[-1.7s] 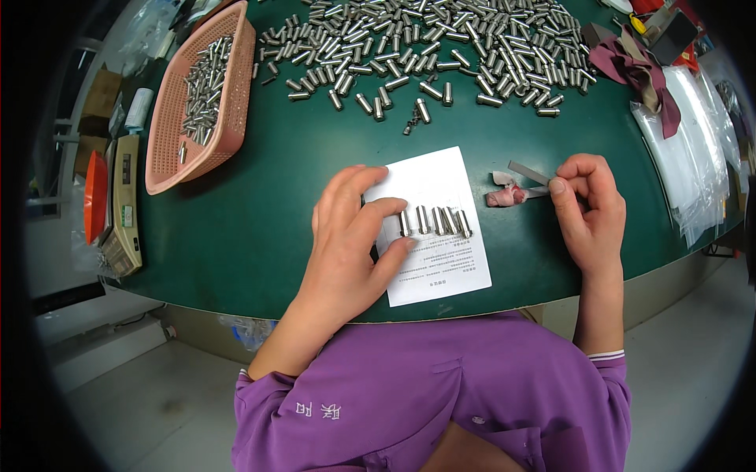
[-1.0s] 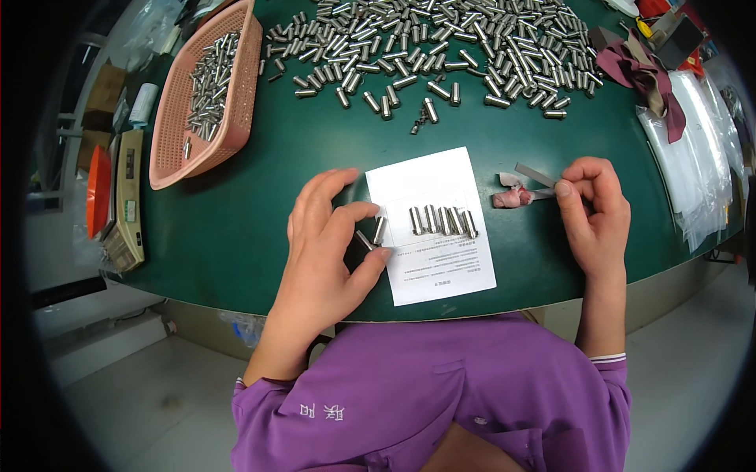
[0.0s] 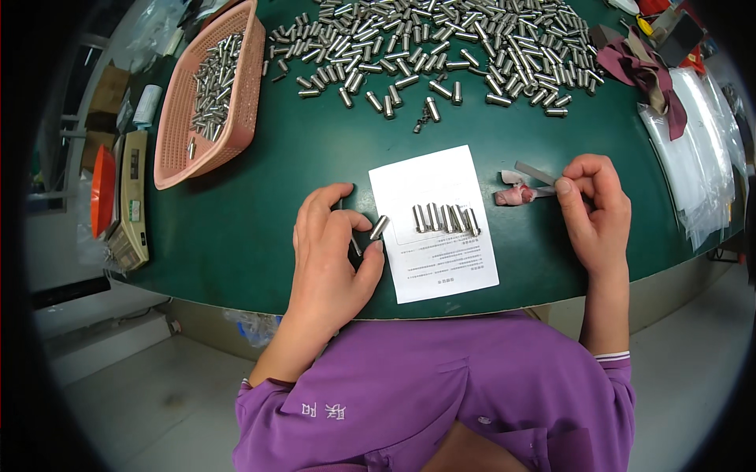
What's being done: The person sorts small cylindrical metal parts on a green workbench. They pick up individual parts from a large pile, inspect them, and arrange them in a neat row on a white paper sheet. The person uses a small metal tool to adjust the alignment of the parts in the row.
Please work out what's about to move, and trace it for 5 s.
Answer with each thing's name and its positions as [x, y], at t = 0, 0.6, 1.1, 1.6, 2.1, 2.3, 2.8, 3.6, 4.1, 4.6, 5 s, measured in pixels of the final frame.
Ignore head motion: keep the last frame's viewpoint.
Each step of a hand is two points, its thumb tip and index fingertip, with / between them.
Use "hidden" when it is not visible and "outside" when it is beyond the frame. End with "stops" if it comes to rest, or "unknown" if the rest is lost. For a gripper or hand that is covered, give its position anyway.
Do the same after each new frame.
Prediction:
flat metal file with red handle: [553, 181] [553, 181] [553, 181] [554, 182] [553, 181] [556, 182] [555, 180] [554, 181] [605, 152] [604, 160] [604, 160]
maroon abrasive cloth strips: [645, 77] [645, 77] [645, 77] [645, 77] [645, 77] [645, 77] [645, 77] [645, 77] [645, 77] [630, 61] [674, 95]
small steel cylinder: [379, 228] [389, 229] [401, 229] [410, 227] stops
small steel cylinder: [356, 245] [356, 245] [356, 245] [356, 245] [356, 245] [356, 245] [384, 238] [401, 231] stops
left hand: [367, 247]/[361, 227] [378, 249]/[387, 214] [385, 249]/[388, 214] [397, 250]/[395, 216] [392, 253]/[387, 211] [353, 270]/[338, 221] [375, 255]/[372, 226] [391, 260]/[389, 237] [392, 245]/[377, 193] [315, 261]/[295, 233] [324, 269]/[303, 242]

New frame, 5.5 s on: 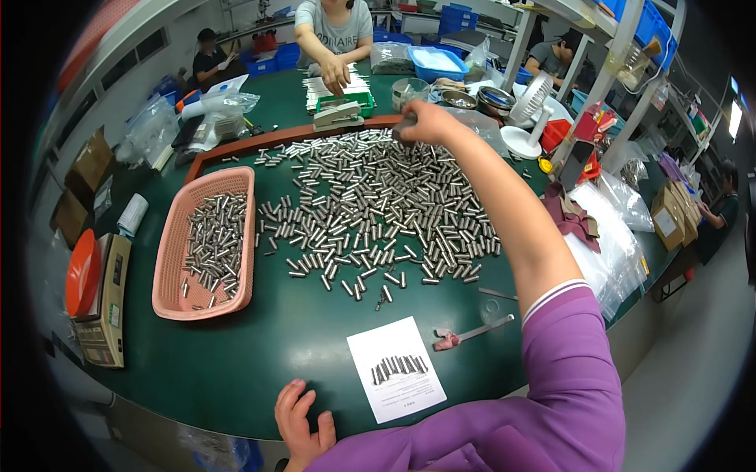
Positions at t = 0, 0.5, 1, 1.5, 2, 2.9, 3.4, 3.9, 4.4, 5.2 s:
left hand: [327, 412]/[310, 395] [326, 411]/[310, 394] [320, 408]/[305, 393] [322, 415]/[309, 400] [316, 401]/[301, 385] [318, 394]/[302, 379] [361, 403]/[348, 370] [387, 379]/[381, 354] stops
right hand: [401, 136]/[406, 113] [441, 162]/[441, 142] [423, 148]/[417, 143] [424, 142]/[417, 125] [474, 257]/[462, 233] [456, 336]/[449, 325] [440, 370]/[430, 349] [421, 370]/[409, 351] [417, 371]/[409, 355] [409, 369]/[402, 353]

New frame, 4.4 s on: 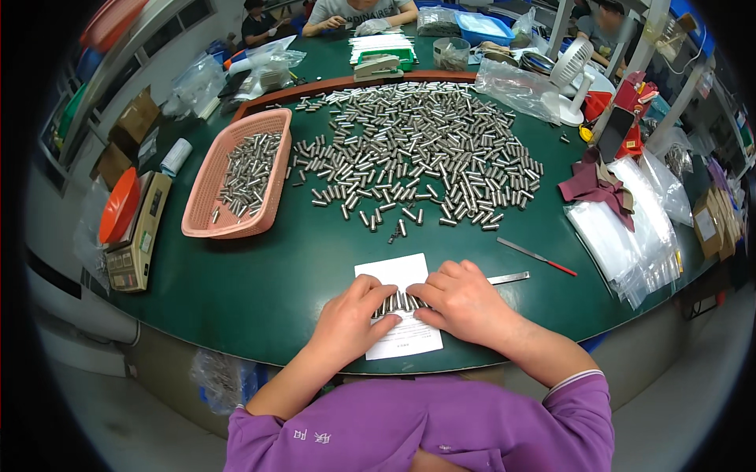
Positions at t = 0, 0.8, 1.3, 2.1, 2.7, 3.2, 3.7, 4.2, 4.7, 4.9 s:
flat metal file with red handle: [537, 256] [537, 256] [537, 256] [537, 256] [537, 256] [537, 256] [537, 256] [537, 256] [529, 253] [497, 243]
small steel cylinder: [377, 310] [374, 310] [374, 311] [371, 310] [370, 306] [371, 307] [371, 306] [368, 293] [365, 269] [360, 269]
left hand: [395, 320]/[392, 293] [395, 316]/[392, 295] [385, 323]/[386, 295] [387, 322]/[384, 297] [370, 327]/[376, 290] [371, 326]/[377, 281] [375, 325]/[378, 298] [366, 307]/[362, 287] [363, 277]/[358, 257] [360, 275]/[357, 255]
right hand: [423, 316]/[417, 296] [415, 312]/[411, 293] [418, 316]/[410, 293] [421, 316]/[417, 295] [429, 317]/[419, 290] [427, 317]/[417, 290] [421, 320]/[415, 287] [457, 266]/[466, 248] [531, 254]/[538, 247] [494, 248]/[502, 243]

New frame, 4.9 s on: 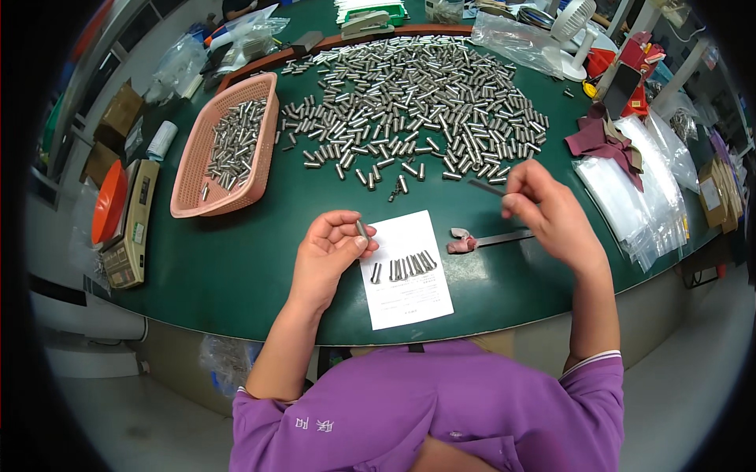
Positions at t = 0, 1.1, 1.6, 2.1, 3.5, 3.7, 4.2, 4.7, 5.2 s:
flat metal file with red handle: [509, 197] [429, 222] [434, 222] [433, 221] [391, 243] [431, 221] [434, 216] [425, 218] [477, 209]
small steel cylinder: [361, 231] [361, 243] [365, 247] [364, 248] [371, 249] [365, 249] [364, 244] [358, 246] [363, 267]
left hand: [362, 237]/[357, 216] [359, 251]/[355, 234] [361, 251]/[363, 236] [359, 249]/[367, 233] [365, 251]/[371, 236] [360, 248]/[366, 232] [358, 243]/[367, 228] [350, 246]/[363, 228] [362, 271]/[364, 258]
right hand: [506, 203]/[513, 197] [425, 225]/[435, 208] [427, 224]/[437, 207] [428, 223]/[438, 205] [386, 244]/[396, 224] [427, 223]/[436, 205] [431, 219]/[438, 203] [421, 221]/[429, 204] [481, 207]/[480, 201]

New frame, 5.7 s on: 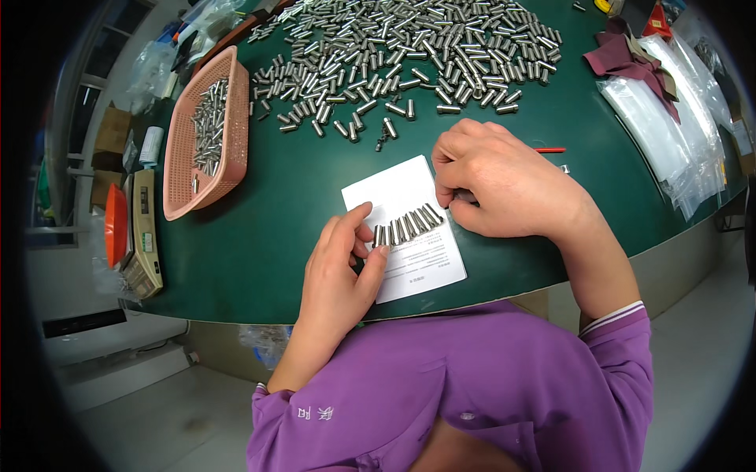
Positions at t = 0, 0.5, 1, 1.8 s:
small steel cylinder: [393, 232] [407, 229] [398, 232] [366, 233]
small steel cylinder: [385, 235] [399, 234] [391, 237] [358, 231]
small steel cylinder: [377, 236] [392, 237] [383, 238] [351, 231]
small steel cylinder: [402, 230] [413, 226] [406, 228] [375, 232]
small steel cylinder: [411, 225] [421, 220] [415, 223] [386, 232]
small steel cylinder: [419, 222] [429, 215] [423, 219] [396, 232]
small steel cylinder: [428, 217] [435, 210] [430, 214] [404, 231]
small steel cylinder: [435, 214] [443, 204] [437, 210] [414, 231]
left hand: [379, 252]/[371, 209] [383, 256]/[369, 199] [361, 252]/[366, 207] [351, 252]/[359, 214]
right hand: [463, 200]/[461, 198] [466, 200]/[459, 189] [459, 215]/[455, 196] [433, 242]/[414, 210]

